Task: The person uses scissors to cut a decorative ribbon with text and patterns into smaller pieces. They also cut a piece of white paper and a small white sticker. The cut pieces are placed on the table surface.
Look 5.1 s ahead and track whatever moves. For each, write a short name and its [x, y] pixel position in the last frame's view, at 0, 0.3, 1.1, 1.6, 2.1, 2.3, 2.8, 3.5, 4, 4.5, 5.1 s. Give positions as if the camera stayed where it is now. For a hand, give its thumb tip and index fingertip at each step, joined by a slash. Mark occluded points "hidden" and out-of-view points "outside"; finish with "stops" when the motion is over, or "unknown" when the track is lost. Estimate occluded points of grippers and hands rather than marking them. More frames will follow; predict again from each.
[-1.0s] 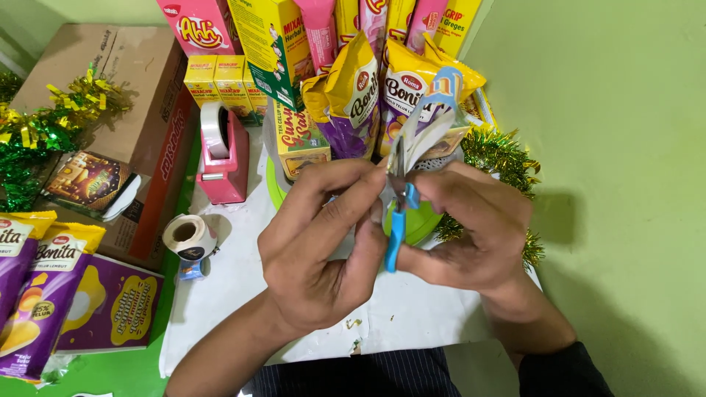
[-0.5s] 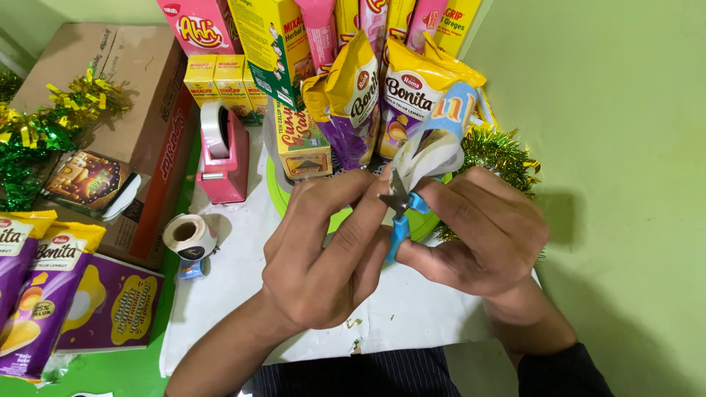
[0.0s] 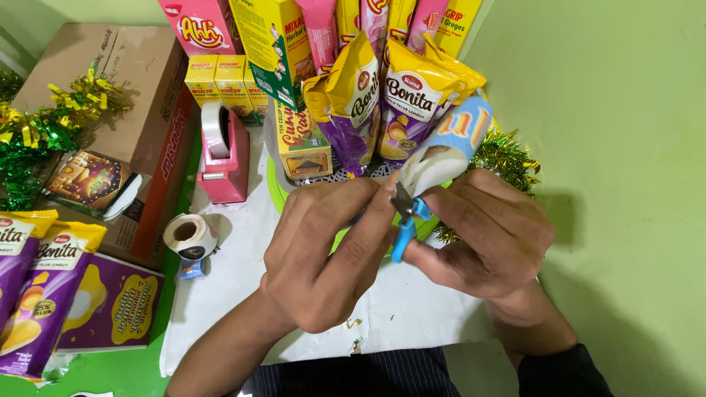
small blue-handled scissors: [407, 216] [453, 202] [468, 275] [382, 285] [381, 296] stops
long printed ribbon strip with white back: [452, 138] [448, 152] [396, 172] [368, 162] [396, 205] [425, 217] [393, 253] [393, 281] [399, 280] [405, 277] [380, 273]
left hand: [391, 227]/[389, 191] [374, 199]/[394, 167] [366, 170]/[362, 178] [341, 155]/[330, 167] [374, 204]/[362, 202] [393, 221]/[385, 217] [345, 226]/[325, 228] [362, 263]/[336, 259] [357, 277]/[351, 267] [351, 283]/[351, 270] [247, 295]/[243, 293]
right hand: [389, 233]/[432, 197] [409, 246]/[437, 183] [460, 319]/[468, 247] [413, 293]/[406, 286] [394, 282]/[397, 255] [412, 258]/[409, 262] [512, 283]/[410, 284] [443, 350]/[424, 317] [462, 310]/[466, 316] [486, 306]/[491, 310] [510, 269]/[517, 276]

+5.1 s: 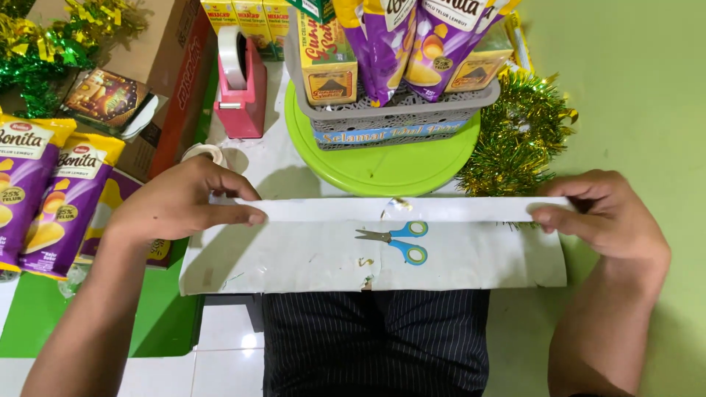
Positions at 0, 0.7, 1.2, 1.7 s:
long printed ribbon strip with white back: [397, 210] [391, 196] [364, 228] [345, 233]
left hand: [262, 221]/[258, 220] [227, 174]/[227, 177] [173, 202]/[187, 196] [186, 222]/[187, 218]
right hand: [533, 214]/[539, 222] [552, 211]/[554, 216] [535, 257]/[537, 246] [511, 246]/[515, 234]

